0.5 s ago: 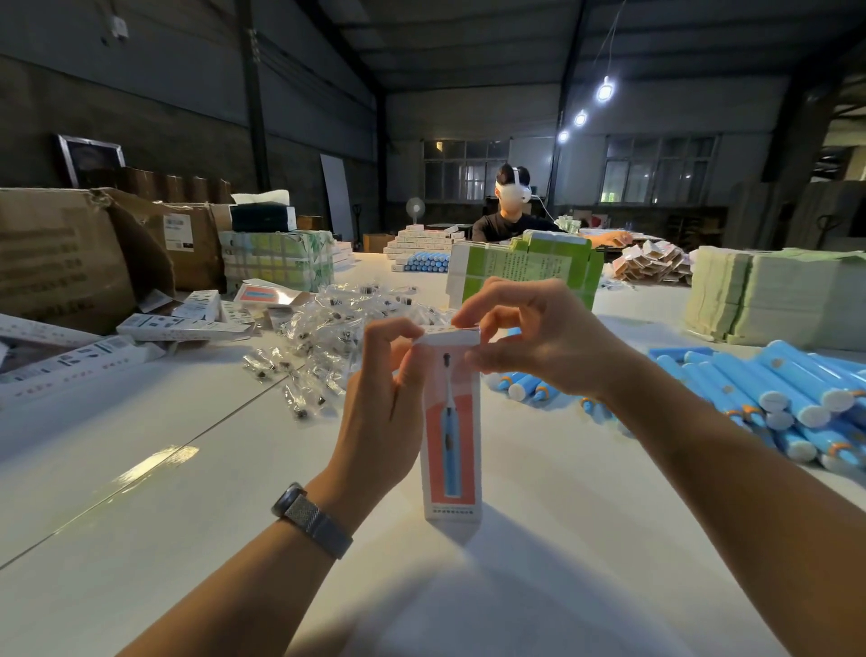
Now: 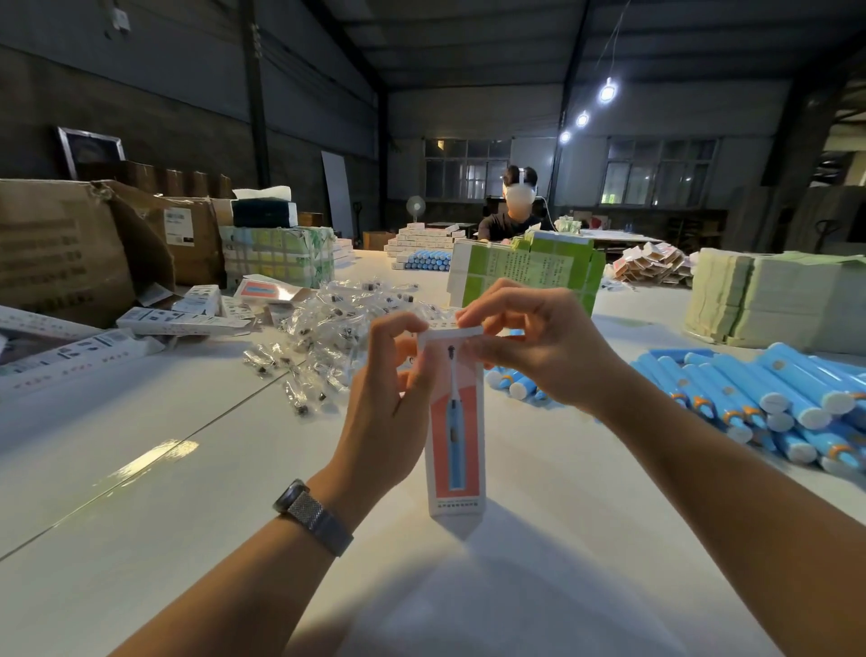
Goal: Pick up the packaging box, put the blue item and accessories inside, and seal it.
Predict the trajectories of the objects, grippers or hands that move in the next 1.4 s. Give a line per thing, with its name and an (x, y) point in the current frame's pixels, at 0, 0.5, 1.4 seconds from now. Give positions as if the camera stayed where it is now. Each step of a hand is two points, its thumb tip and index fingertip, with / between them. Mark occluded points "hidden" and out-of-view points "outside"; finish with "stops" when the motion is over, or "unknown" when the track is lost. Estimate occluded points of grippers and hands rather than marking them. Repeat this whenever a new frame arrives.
white and orange toothbrush box: (455, 421) (443, 398) hidden
left hand: (431, 346)/(428, 339) (420, 339)/(399, 323) unknown
right hand: (466, 343)/(458, 326) (425, 380)/(435, 292) unknown

